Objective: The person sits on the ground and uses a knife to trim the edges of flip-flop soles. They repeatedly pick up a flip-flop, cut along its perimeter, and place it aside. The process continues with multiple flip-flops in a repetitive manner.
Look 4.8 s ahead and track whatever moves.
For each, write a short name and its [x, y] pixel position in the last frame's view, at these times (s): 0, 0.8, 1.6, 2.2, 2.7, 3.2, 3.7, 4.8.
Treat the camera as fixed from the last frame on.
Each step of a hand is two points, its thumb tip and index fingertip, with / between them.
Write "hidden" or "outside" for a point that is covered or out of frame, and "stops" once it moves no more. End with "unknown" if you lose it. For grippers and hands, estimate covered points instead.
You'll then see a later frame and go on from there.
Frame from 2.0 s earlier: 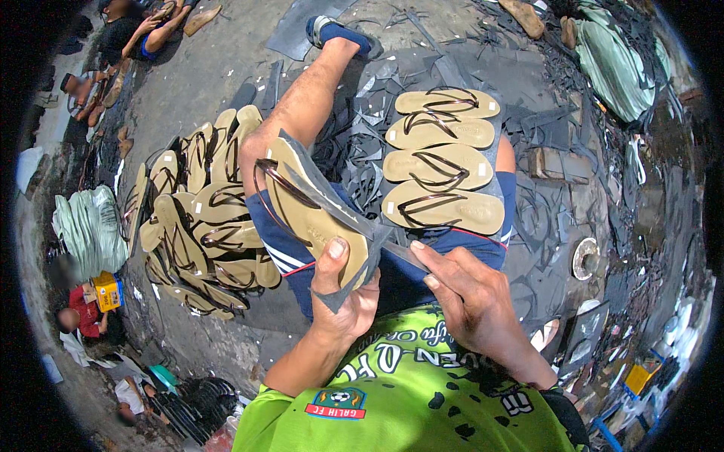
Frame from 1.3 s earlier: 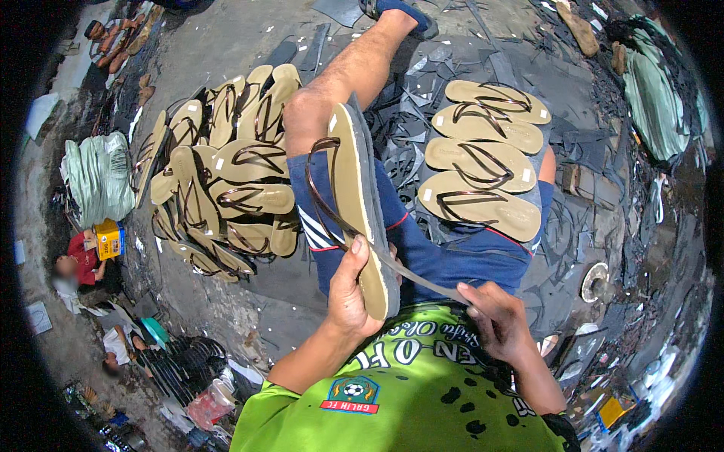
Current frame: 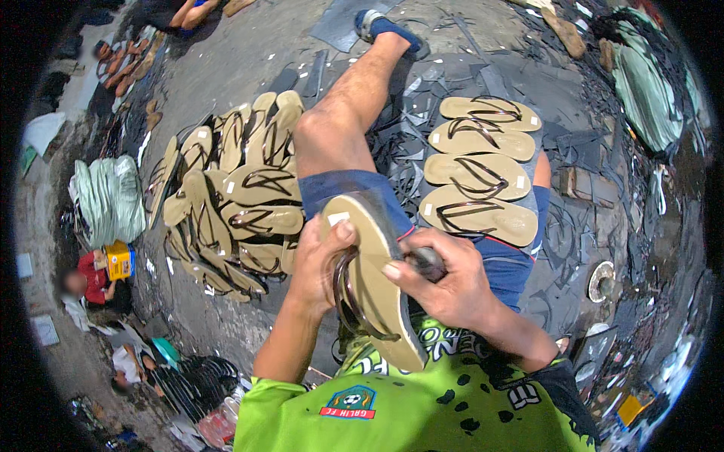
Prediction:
long knife: [421, 258] [378, 256] [396, 220] [417, 197] [407, 230] [411, 220] [393, 229] [565, 192]
tan flip-flop with brown straps: [373, 280] [378, 288] [385, 273] [384, 269] [322, 185] [351, 200] [364, 226] [205, 192]
left hand: [342, 218]/[354, 200] [337, 212]/[360, 215] [370, 214]/[385, 206] [367, 208]/[381, 201] [321, 198]/[340, 183] [359, 218]/[373, 203] [374, 268]/[391, 244] [273, 234]/[299, 218]
right hand: [396, 269]/[405, 250] [423, 289]/[413, 252] [453, 256]/[436, 215] [436, 199]/[420, 179] [454, 272]/[452, 242] [454, 272]/[455, 231] [448, 273]/[432, 235] [551, 200]/[558, 208]

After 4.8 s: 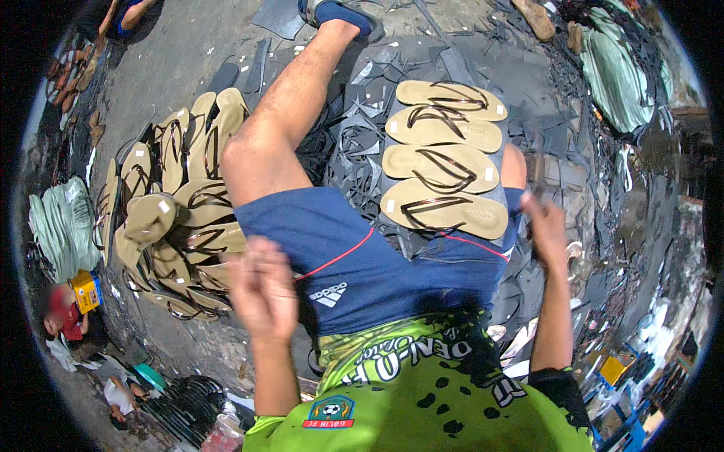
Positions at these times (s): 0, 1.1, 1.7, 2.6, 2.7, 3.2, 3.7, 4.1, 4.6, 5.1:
long knife: [537, 186] [425, 289] [380, 220] [350, 178] [346, 169] [307, 159] [296, 180] [344, 194] [385, 235] [381, 304]
tan flip-flop with brown straps: [150, 220] [168, 240] stops
tan flip-flop with brown straps: [443, 209] [340, 290] [354, 273] [358, 272] [359, 272] [354, 276] [335, 314] [324, 311] [360, 323] [338, 308]
tan flip-flop with brown straps: [440, 168] [374, 199] [404, 183] [409, 177] [410, 176] [408, 180] [436, 165] stops
grey rubber sheet with attached tan flip-flops: [448, 115] [443, 140] [460, 127] [463, 124] [464, 124] [460, 125] [453, 118] stops
left hand: [229, 264]/[254, 243] [366, 309]/[381, 287] [400, 311]/[414, 282] [407, 315]/[424, 291] [407, 313]/[424, 291] [404, 323]/[412, 295] [355, 368]/[359, 332] [373, 384]/[362, 346] [280, 284]/[322, 259] [284, 243]/[317, 237]
right hand: [524, 196]/[529, 201] [439, 336]/[437, 319] [401, 298]/[397, 265] [381, 259]/[376, 235] [377, 257]/[372, 235] [366, 229]/[366, 219] [325, 208]/[346, 223] [359, 266]/[341, 272] [396, 314]/[395, 288] [432, 337]/[422, 315]

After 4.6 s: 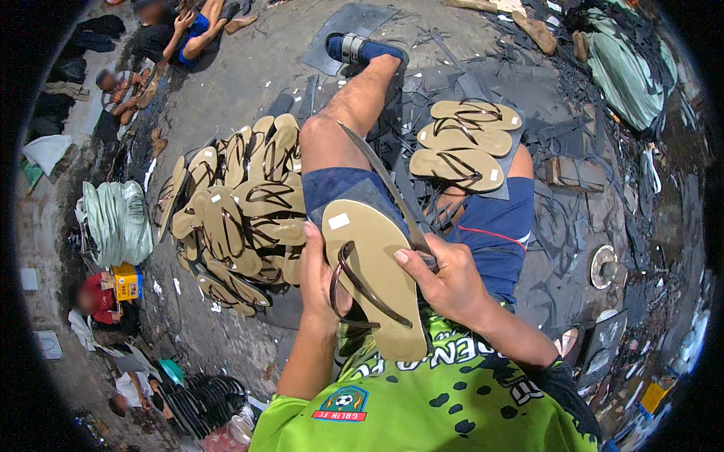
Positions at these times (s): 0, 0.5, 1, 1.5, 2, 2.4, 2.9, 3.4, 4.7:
long knife: [394, 192] [397, 269] [388, 229] [359, 201] [404, 235] [376, 197] [346, 183] [358, 157] [392, 186]
tan flip-flop with brown straps: [373, 277] [358, 273] [370, 258] [358, 259] [373, 252] [373, 235] [370, 231] [413, 248] [357, 178]
left hand: [310, 225]/[346, 215] [320, 209]/[347, 210] [340, 201]/[363, 201] [328, 198]/[351, 198] [352, 204]/[369, 196] [366, 195]/[379, 193] [372, 204]/[384, 201] [409, 223]/[418, 213] [372, 215]/[387, 200]
right hand: [401, 259]/[404, 244] [442, 305]/[432, 279] [439, 262]/[426, 231] [411, 236]/[399, 205] [451, 267]/[440, 237] [438, 232]/[421, 196] [418, 205]/[397, 177] [390, 160]/[388, 158] [445, 236]/[435, 200]

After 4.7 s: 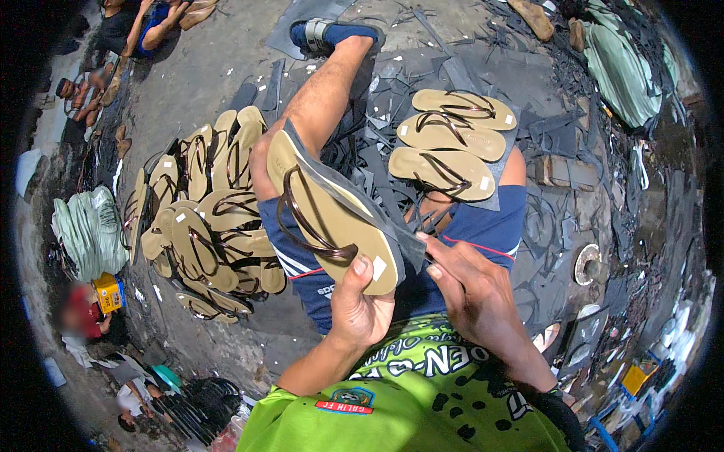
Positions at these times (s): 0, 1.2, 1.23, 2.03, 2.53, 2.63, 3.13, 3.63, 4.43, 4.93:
long knife: [373, 218] [364, 329] [363, 327] [338, 267] [372, 142] [355, 136] [399, 171] [392, 260] [367, 232] [364, 238]
tan flip-flop with brown straps: [331, 212] [353, 307] [352, 311] [351, 291] [363, 287] [361, 281] [364, 307] [354, 294] [351, 271] [350, 263]
left hand: [353, 260]/[369, 234] [328, 290]/[328, 256] [330, 294]/[332, 262] [335, 284]/[336, 258] [358, 294]/[341, 242] [344, 289]/[336, 238] [336, 248]/[342, 230] [325, 236]/[351, 230] [343, 232]/[356, 219] [339, 230]/[357, 224]
right hand: [434, 275]/[425, 237] [398, 352]/[397, 333] [410, 355]/[405, 336] [394, 294]/[379, 263] [364, 258]/[378, 241] [365, 262]/[383, 251] [384, 279]/[397, 240] [435, 279]/[426, 255] [438, 263]/[415, 226] [435, 261]/[416, 223]

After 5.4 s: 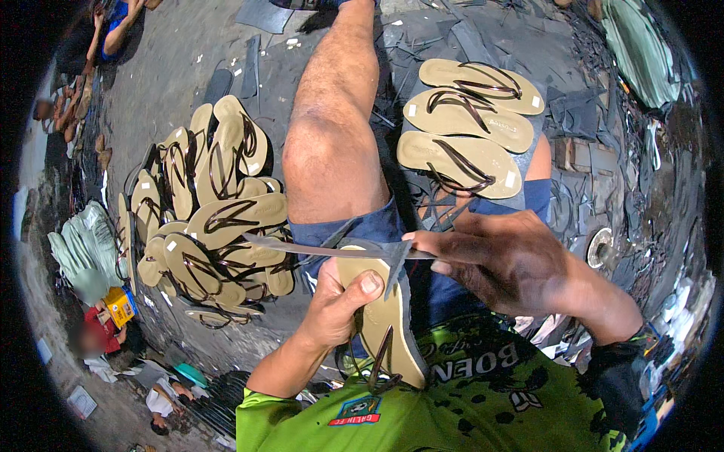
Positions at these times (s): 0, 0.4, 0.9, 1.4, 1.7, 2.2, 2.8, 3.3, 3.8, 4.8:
long knife: [351, 253] [357, 258] [506, 196] [436, 279] [428, 293] [391, 294] [406, 214] [333, 331] [605, 331] [551, 161]
tan flip-flop with brown straps: [382, 314] [395, 326] [198, 155] [310, 255] [309, 253] [344, 260] [347, 264] [341, 246] [364, 237] [156, 260]
tan flip-flop with brown straps: [459, 164] [459, 164] [459, 164] [459, 164] [459, 164] [459, 164] [459, 164] [459, 164] [459, 164] [439, 140]
grey rubber sheet with attached tan flip-flops: [475, 104] [475, 104] [475, 104] [475, 104] [475, 104] [475, 104] [475, 104] [475, 104] [475, 104] [465, 91]
left hand: [374, 276]/[388, 265] [414, 308]/[416, 283] [221, 285]/[228, 248] [318, 293]/[341, 280] [304, 286]/[336, 276] [371, 310]/[388, 288] [367, 319]/[392, 290] [309, 283]/[362, 249] [327, 266]/[418, 258] [458, 134]/[468, 132]
right hand: [450, 268]/[419, 239] [442, 263]/[427, 248] [509, 261]/[494, 213] [476, 316]/[478, 300] [471, 313]/[474, 302] [468, 330]/[459, 307] [439, 290]/[427, 249] [394, 337]/[395, 315] [414, 337]/[426, 339] [516, 198]/[513, 196]

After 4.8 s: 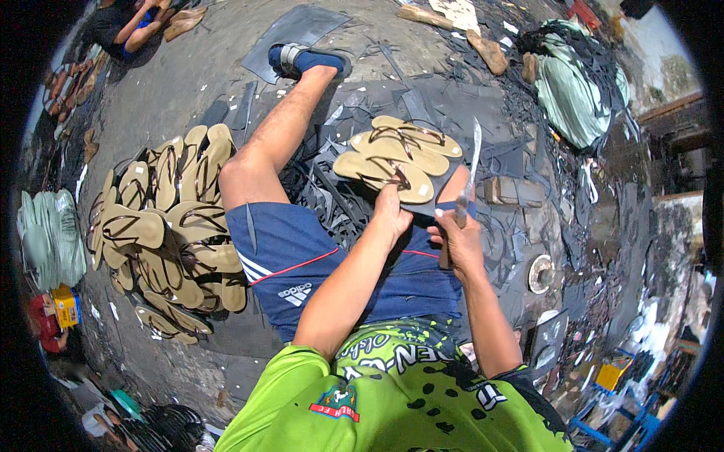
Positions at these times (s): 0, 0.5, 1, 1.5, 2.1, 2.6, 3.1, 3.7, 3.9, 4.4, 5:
long knife: [469, 181] [412, 281] [373, 236] [288, 216] [286, 209] [316, 220] [348, 244] [353, 280] [334, 249] [304, 214] [300, 215]
tan flip-flop with brown straps: [384, 176] [312, 268] [311, 280] [301, 272] [312, 317] [333, 311] [336, 307] [302, 283] [306, 270] [294, 231] [318, 226]
grey rubber sheet with attached tan flip-flops: [408, 145] [377, 194] [385, 199] [388, 209] [395, 195] stops
left hand: [399, 172]/[407, 172] [326, 258]/[341, 249] [331, 278]/[345, 263] [337, 288]/[344, 272] [339, 338]/[336, 307] [270, 283]/[302, 261] [299, 242]/[322, 239] [288, 233]/[314, 240] [296, 233]/[323, 234] [310, 225]/[333, 222] [337, 226]/[351, 230]
right hand: [443, 211]/[442, 215] [419, 325]/[412, 302] [389, 311]/[385, 289] [352, 276]/[339, 243] [307, 242]/[307, 248] [336, 274]/[341, 273] [367, 299]/[360, 281] [398, 303]/[387, 278] [386, 273]/[373, 245] [375, 250]/[350, 214] [370, 211]/[345, 204]

